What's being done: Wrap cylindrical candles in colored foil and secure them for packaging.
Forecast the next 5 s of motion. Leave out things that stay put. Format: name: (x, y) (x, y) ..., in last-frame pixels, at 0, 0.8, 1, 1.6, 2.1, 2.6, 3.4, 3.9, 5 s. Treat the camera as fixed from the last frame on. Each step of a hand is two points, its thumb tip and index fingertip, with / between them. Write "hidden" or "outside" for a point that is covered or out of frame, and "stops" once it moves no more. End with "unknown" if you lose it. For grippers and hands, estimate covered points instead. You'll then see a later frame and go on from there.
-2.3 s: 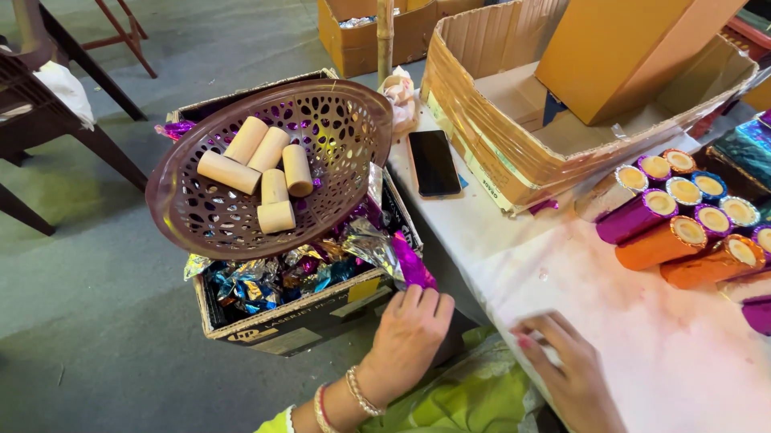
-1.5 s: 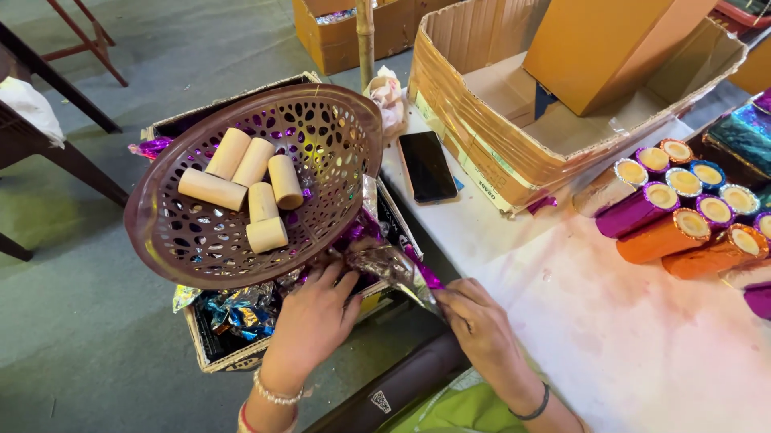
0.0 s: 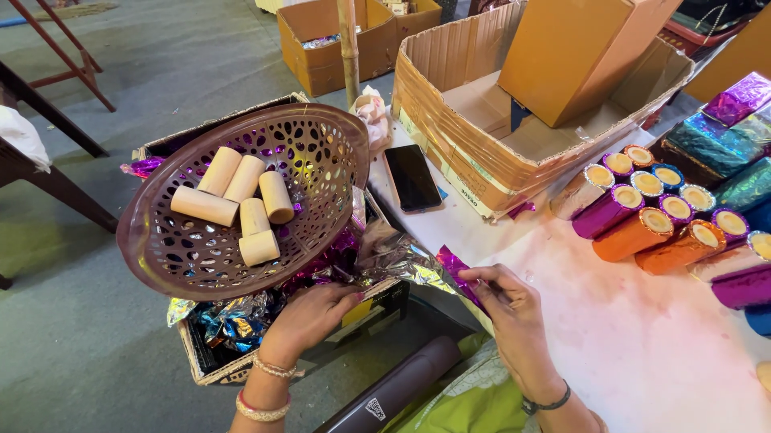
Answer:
magenta and silver foil sheet: (416, 262) (402, 219) (404, 220) (419, 207) (432, 211) (388, 220) (342, 230) (345, 232) (359, 227)
left hand: (356, 299)/(357, 294) (363, 294)/(366, 256) (367, 300)/(361, 285) (362, 287)/(348, 298) (359, 283)/(343, 284) (356, 293)/(358, 275) (350, 304)/(349, 297) stops
right hand: (472, 286)/(463, 279) (460, 246)/(461, 235) (456, 232)/(459, 216) (473, 209)/(477, 201) (485, 212)/(483, 213) (419, 265)/(403, 254) (396, 259)/(396, 250) (398, 256)/(402, 247) (439, 240)/(434, 233)

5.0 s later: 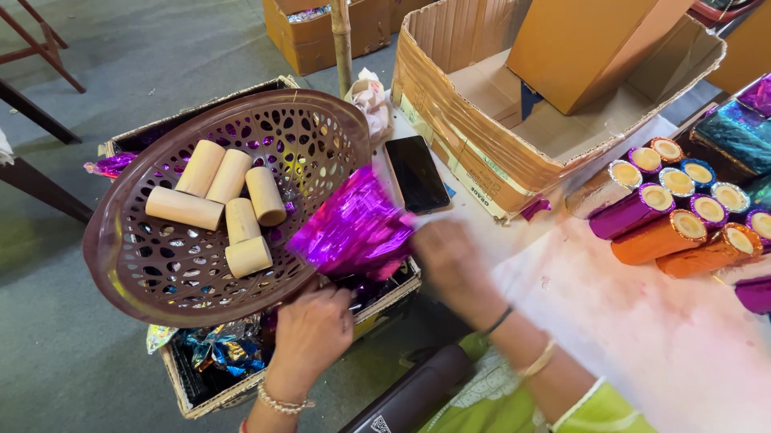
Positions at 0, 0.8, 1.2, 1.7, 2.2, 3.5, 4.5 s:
magenta and silver foil sheet: (353, 229) (537, 247) (602, 301) (646, 326) (630, 328) (638, 329) (695, 373)
left hand: (344, 311)/(344, 305) (332, 290)/(303, 267) (291, 277)/(264, 260) (266, 285)/(259, 292) (267, 296)/(274, 266) (327, 284)/(312, 277) (626, 397)/(685, 353)
right hand: (440, 243)/(435, 236) (595, 287)/(608, 280) (672, 347)/(680, 338) (705, 375)/(706, 366) (690, 377)/(690, 367) (688, 379)/(688, 370) (754, 416)/(739, 412)

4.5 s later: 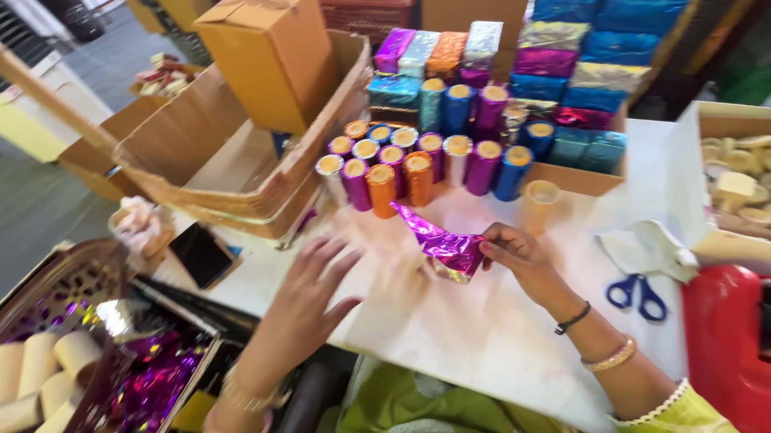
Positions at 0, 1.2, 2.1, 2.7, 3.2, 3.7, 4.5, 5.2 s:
magenta and silver foil sheet: (446, 245) (485, 304) (471, 311) (470, 318) (470, 332) (127, 407) outside outside
left hand: (359, 302)/(358, 253) (512, 282)/(509, 258) (501, 265)/(496, 248) (466, 326)/(460, 285) (435, 368)/(431, 347) (220, 390)/(216, 379) outside/(134, 426) (170, 415)/(170, 400)
right hand: (485, 247)/(482, 250) (543, 280)/(546, 268) (542, 346)/(544, 332) (556, 343)/(554, 326) (526, 276)/(517, 266) (401, 338)/(386, 307) (384, 344)/(366, 314) (384, 346)/(366, 316)

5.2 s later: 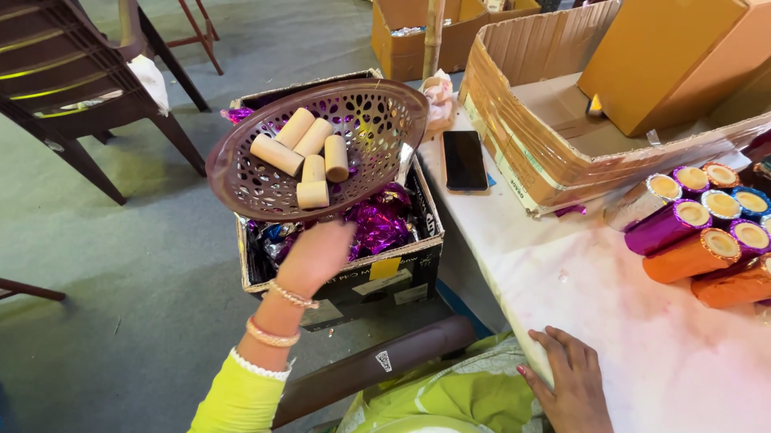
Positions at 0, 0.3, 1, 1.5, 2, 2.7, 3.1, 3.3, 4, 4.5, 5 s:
magenta and silver foil sheet: (376, 226) (387, 230) (409, 212) (398, 209) (441, 206) (434, 170) (517, 141) (548, 186) (661, 308) (705, 381) outside
left hand: (343, 246)/(347, 235) (369, 229)/(375, 222) (429, 258)/(432, 236) (405, 256)/(403, 223) (371, 234)/(372, 211) (382, 233)/(370, 233) (373, 240)/(356, 241) (372, 236)/(359, 220) (377, 235)/(357, 230) (477, 274)/(468, 262) (759, 398)/outside
right hand: (524, 369)/(536, 332) (527, 368)/(537, 332) (526, 333)/(530, 302) (452, 250)/(454, 240) (524, 222)/(517, 216) (498, 219)/(500, 192) (581, 215)/(603, 174) (620, 267)/(654, 222) (740, 397)/(770, 359) outside outside

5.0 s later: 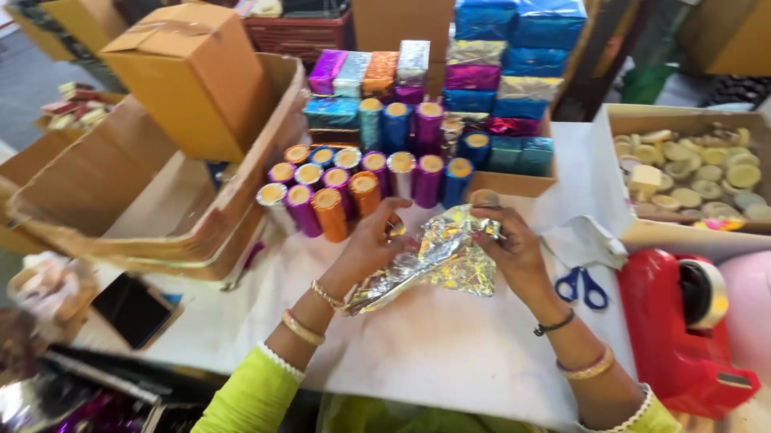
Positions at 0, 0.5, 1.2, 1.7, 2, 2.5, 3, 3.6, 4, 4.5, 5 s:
magenta and silver foil sheet: (431, 256) (496, 263) (408, 268) (418, 265) (422, 268) (461, 283) (465, 278) (458, 280) (455, 282) (457, 283) (456, 276)
unwrapped cream cylindrical candle: (484, 203) (484, 203) (484, 203) (484, 203) (484, 203) (497, 209) (522, 203) (513, 203) stops
left hand: (414, 247)/(408, 208) (415, 226)/(424, 210) (374, 269)/(376, 261) (425, 316)/(436, 292) (446, 323)/(461, 282) (492, 297)/(489, 281) (493, 307)/(500, 268) (493, 333)/(501, 299) (498, 400)/(524, 339) (493, 415)/(526, 350) (487, 345)/(494, 328)
right hand: (477, 237)/(473, 215) (565, 240)/(562, 225) (444, 273)/(438, 251) (464, 258)/(470, 247) (488, 236)/(503, 232) (488, 229)/(501, 208) (511, 215)/(538, 196) (453, 266)/(434, 254) (446, 269)/(436, 232) (430, 283)/(420, 247) (487, 224)/(503, 203)

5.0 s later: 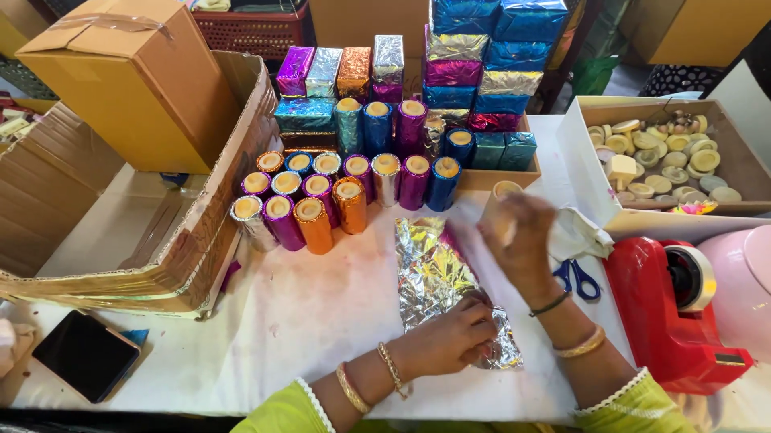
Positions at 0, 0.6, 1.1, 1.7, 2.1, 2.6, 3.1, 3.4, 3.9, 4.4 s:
magenta and silver foil sheet: (448, 289) (454, 295) (459, 299) (455, 296) (455, 298) (455, 298) (456, 301) (462, 308) (457, 306) (464, 315)
unwrapped cream cylindrical candle: (501, 207) (512, 202) (448, 253) (456, 262) (455, 260) (451, 264) (449, 276) stops
left hand: (487, 358)/(493, 340) (488, 370)/(497, 320) (490, 372)/(503, 319) (492, 370)/(506, 335) (490, 373)/(497, 347) (490, 395)/(504, 355) (490, 392)/(507, 358) (446, 284)/(448, 277) (421, 242)/(410, 211) (429, 269)/(433, 259)
right hand: (475, 231)/(492, 208) (498, 222)/(517, 188) (450, 285)/(445, 246) (463, 286)/(451, 248) (462, 283)/(452, 244) (463, 284)/(446, 245) (469, 293)/(454, 260) (473, 295)/(456, 264) (469, 294)/(458, 265) (464, 287)/(460, 237)

